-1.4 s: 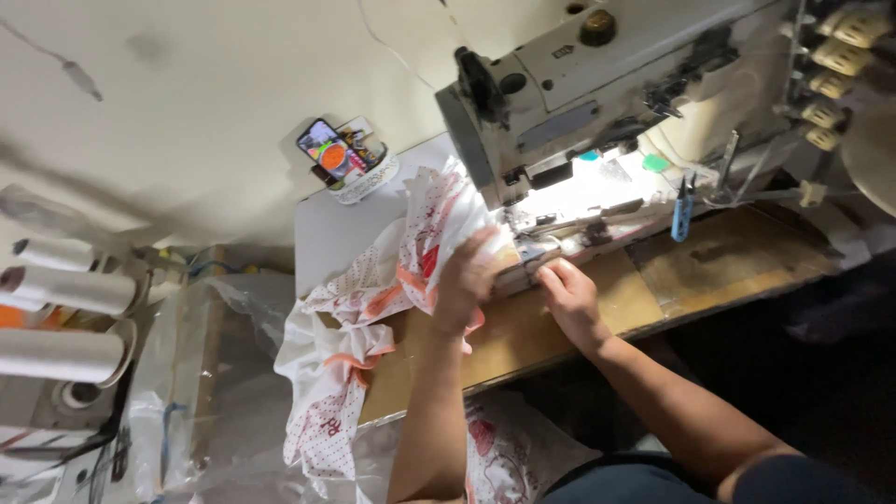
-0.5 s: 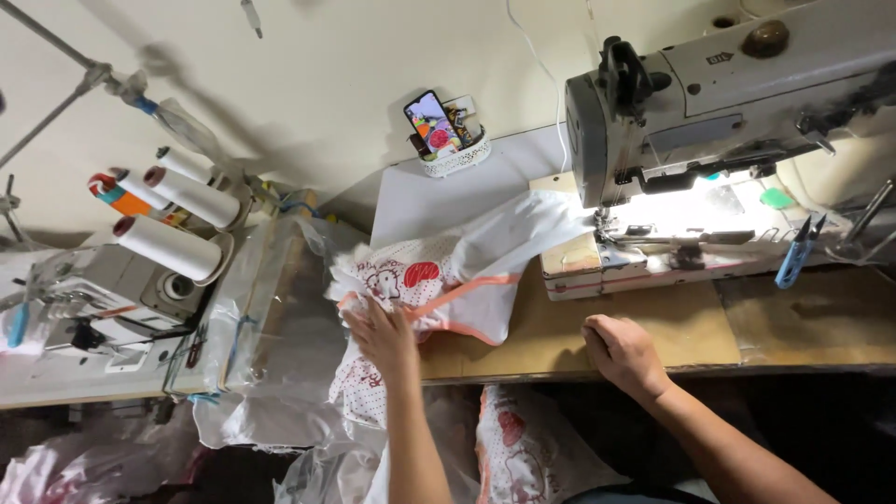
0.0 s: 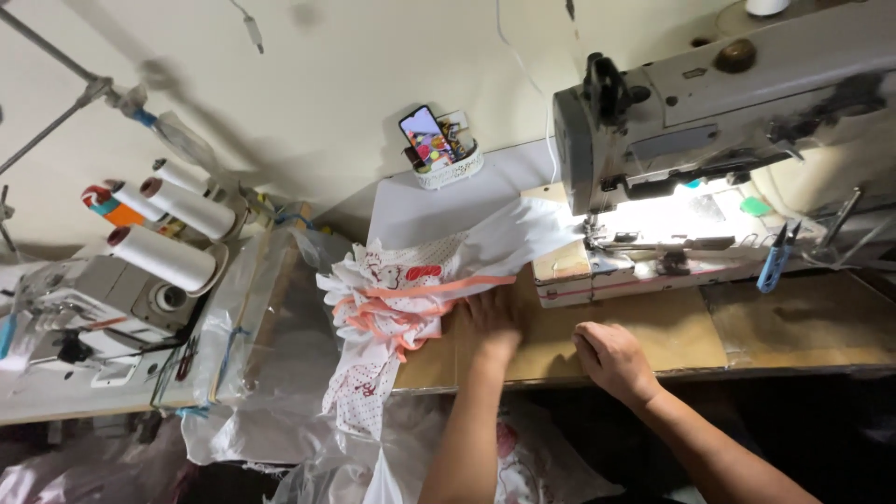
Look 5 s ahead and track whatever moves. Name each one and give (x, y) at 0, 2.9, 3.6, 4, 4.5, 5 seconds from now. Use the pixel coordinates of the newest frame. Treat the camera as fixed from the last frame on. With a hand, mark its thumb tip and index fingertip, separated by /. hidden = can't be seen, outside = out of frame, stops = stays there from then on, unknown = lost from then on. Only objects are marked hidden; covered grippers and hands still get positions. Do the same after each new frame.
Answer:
right hand: (576, 336)/(575, 338) (411, 443)/(417, 397) (549, 490)/(537, 476) (536, 485)/(539, 480) (571, 419)/(570, 415) (571, 385)/(558, 359)

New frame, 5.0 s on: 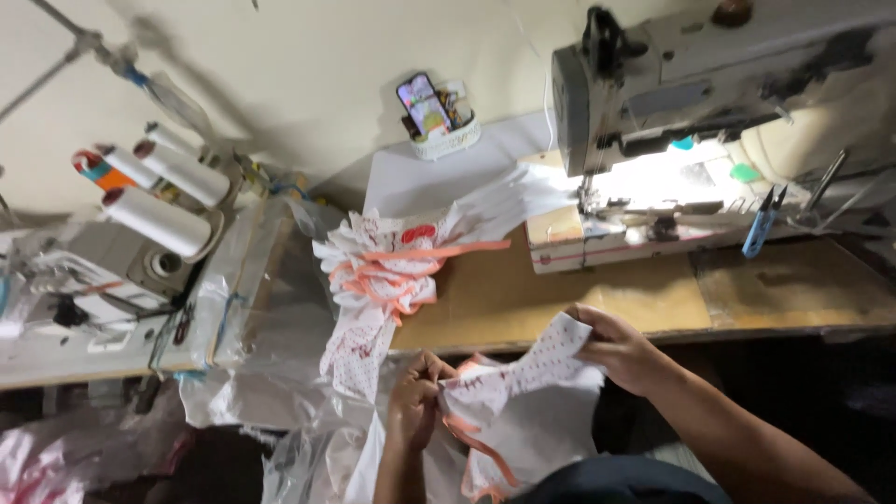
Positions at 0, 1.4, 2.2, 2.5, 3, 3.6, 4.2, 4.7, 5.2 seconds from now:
white dotted garment with orange trim: (515, 399) (577, 295) (572, 315) (581, 315) (584, 311) (582, 295) (580, 313) (576, 293) (554, 273)
left hand: (437, 400)/(430, 383) (567, 214)/(583, 215) (589, 247)/(587, 215) (597, 231)/(586, 206) (599, 244)/(589, 222) (542, 266)/(561, 250) (598, 240)/(594, 211) (533, 310)/(542, 296) (500, 232)/(516, 227)
right hand: (571, 350)/(559, 325) (607, 242)/(595, 244) (591, 269)/(590, 281) (603, 251)/(598, 264) (603, 252)/(598, 267) (593, 249)/(590, 254) (598, 247)/(589, 246) (600, 250)/(595, 259) (596, 255)/(607, 272)

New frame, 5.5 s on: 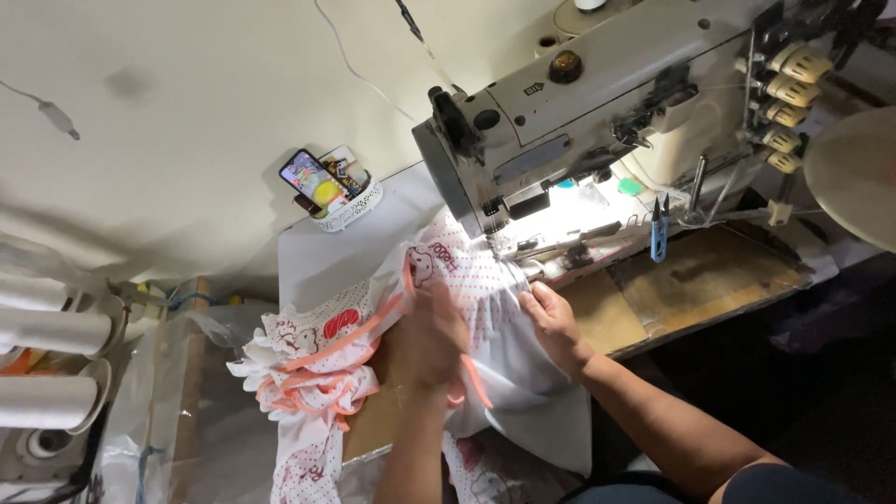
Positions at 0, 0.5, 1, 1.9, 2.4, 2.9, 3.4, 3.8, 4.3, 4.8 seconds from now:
left hand: (452, 298)/(436, 281) (496, 384)/(493, 364) (474, 371)/(501, 339) (482, 429)/(505, 396) (458, 267)/(460, 258) (473, 234)/(459, 226) (468, 234)/(463, 230) (466, 237)/(464, 232) (463, 232)/(460, 223) (482, 280)/(462, 255)
right hand: (522, 291)/(532, 309) (524, 294)/(529, 310) (526, 290)/(535, 306) (544, 317)/(549, 305) (530, 309)/(533, 318) (530, 312)/(534, 321) (528, 313)/(535, 329) (531, 311)/(536, 327) (536, 315)/(538, 332) (558, 308)/(553, 300)

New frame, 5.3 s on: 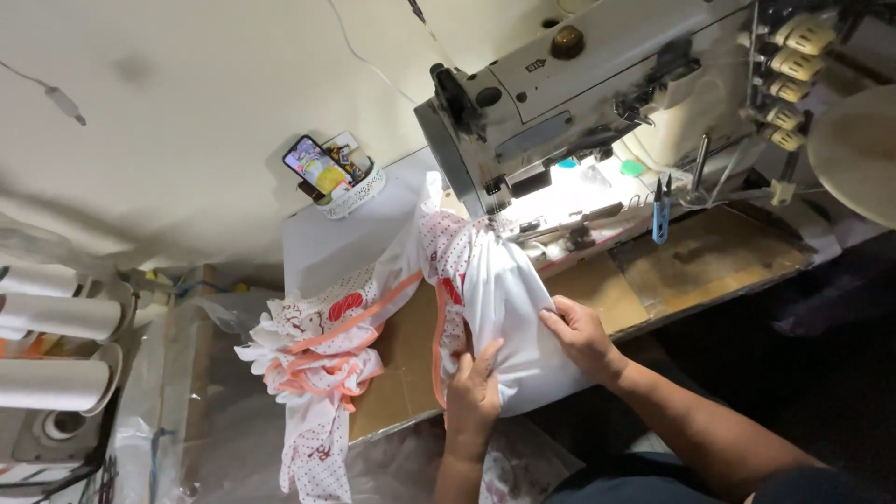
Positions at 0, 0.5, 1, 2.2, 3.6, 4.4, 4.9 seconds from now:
white dotted garment with orange trim: (497, 308) (486, 286) (456, 272) (440, 246) stops
white dotted garment with orange trim: (509, 459) (509, 459) (509, 459) (485, 477) (487, 370) (500, 347) (506, 342)
left hand: (488, 374)/(499, 341) (460, 323)/(473, 299) (516, 281)/(518, 260) (482, 483)/(487, 486) (470, 286)/(459, 257) (501, 265)/(498, 251) (503, 258)/(505, 252)
right hand: (543, 309)/(560, 327) (531, 288)/(534, 298) (526, 266)/(527, 284) (529, 500)/(529, 483) (504, 273)/(500, 271) (527, 262)/(524, 274) (527, 267)/(530, 253)

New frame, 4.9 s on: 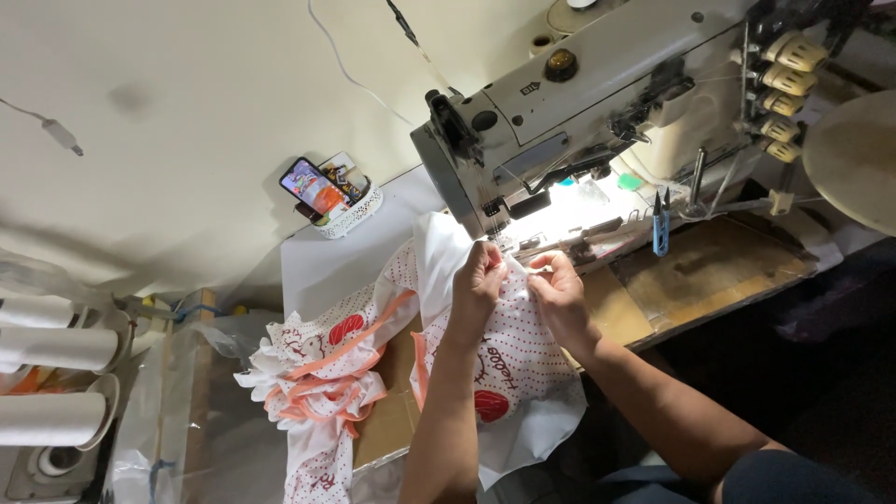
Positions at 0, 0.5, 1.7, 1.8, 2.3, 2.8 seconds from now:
left hand: (501, 273)/(502, 268) (499, 263)/(512, 260) (523, 297)/(505, 268) (523, 293)/(506, 265) (522, 284)/(508, 265) (529, 286)/(515, 270)
right hand: (525, 282)/(528, 267) (535, 283)/(528, 278) (538, 308)/(532, 323) (538, 307)/(533, 322) (536, 293)/(533, 306) (540, 291)/(535, 298)

